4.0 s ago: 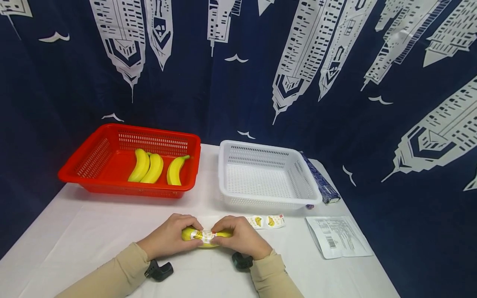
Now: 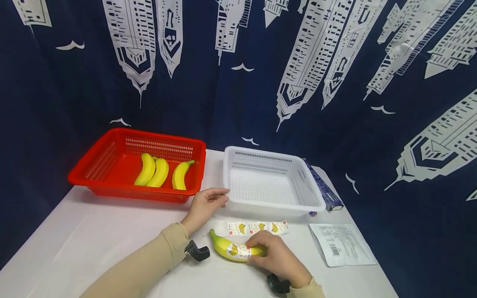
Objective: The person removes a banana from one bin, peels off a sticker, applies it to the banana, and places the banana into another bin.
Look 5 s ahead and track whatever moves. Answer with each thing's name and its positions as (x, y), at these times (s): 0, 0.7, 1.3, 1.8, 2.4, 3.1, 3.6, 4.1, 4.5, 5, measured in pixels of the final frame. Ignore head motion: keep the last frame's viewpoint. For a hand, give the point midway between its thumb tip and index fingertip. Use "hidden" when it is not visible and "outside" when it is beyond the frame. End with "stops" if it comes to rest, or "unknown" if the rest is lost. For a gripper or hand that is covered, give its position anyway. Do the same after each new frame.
yellow banana with sticker: (236, 251) (256, 225) (257, 177) (249, 176) (247, 177) (246, 176) (250, 175) stops
left hand: (232, 195) (233, 194) (232, 195) (233, 195) (233, 195) (233, 195) (233, 196) (234, 198) (234, 198) (212, 195)
right hand: (251, 254) (274, 229) (272, 181) (261, 177) (261, 179) (263, 172) (255, 154) (242, 206) (236, 218) (235, 219)

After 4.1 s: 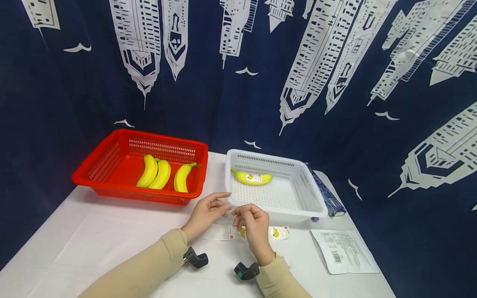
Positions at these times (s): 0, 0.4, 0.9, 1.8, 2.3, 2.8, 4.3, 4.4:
left hand: (235, 201) (235, 201) (214, 198) (162, 194) (163, 194) (164, 174) (146, 179) unknown
right hand: (244, 210) (237, 222) (236, 223) (218, 211) (205, 186) stops

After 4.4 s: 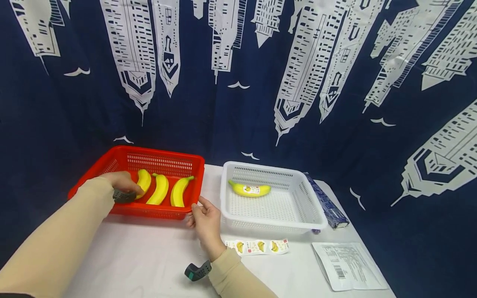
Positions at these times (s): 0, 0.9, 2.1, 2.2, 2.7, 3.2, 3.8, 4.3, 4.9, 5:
plain yellow banana: (147, 184) (190, 178) (216, 237) (216, 241) (211, 269) stops
white strip of banana stickers: (247, 247) (247, 247) (247, 247) (247, 247) (247, 247) (247, 247) (247, 247) (247, 247) (233, 252) (233, 252)
right hand: (199, 200) (199, 200) (254, 216) (254, 224) (248, 257) (246, 255) (245, 243) stops

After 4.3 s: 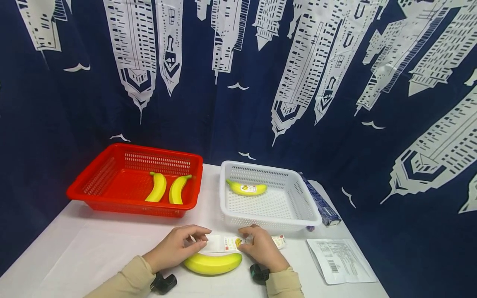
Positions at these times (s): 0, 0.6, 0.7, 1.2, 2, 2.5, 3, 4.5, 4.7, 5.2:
white strip of banana stickers: (239, 243) (240, 243) (240, 243) (239, 245) (236, 243) (226, 234) (213, 233) stops
left hand: (214, 238) (214, 241) (214, 241) (214, 242) (214, 242) (215, 234) (212, 228) (214, 241) (214, 242) (211, 245)
right hand: (243, 240) (243, 244) (244, 244) (244, 241) (243, 239) (235, 230) (222, 228) (220, 239) (220, 239) (220, 243)

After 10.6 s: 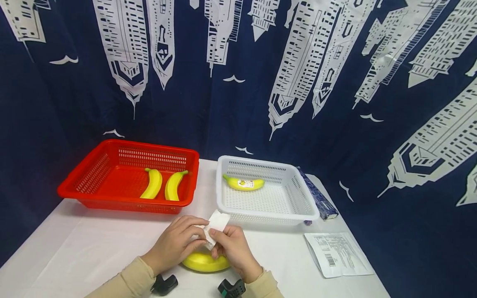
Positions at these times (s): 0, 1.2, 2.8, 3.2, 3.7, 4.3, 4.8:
white strip of banana stickers: (215, 228) (213, 232) (228, 224) (219, 228) stops
right hand: (213, 232) (213, 234) (231, 223) (220, 230) (215, 233) (217, 231) (219, 229)

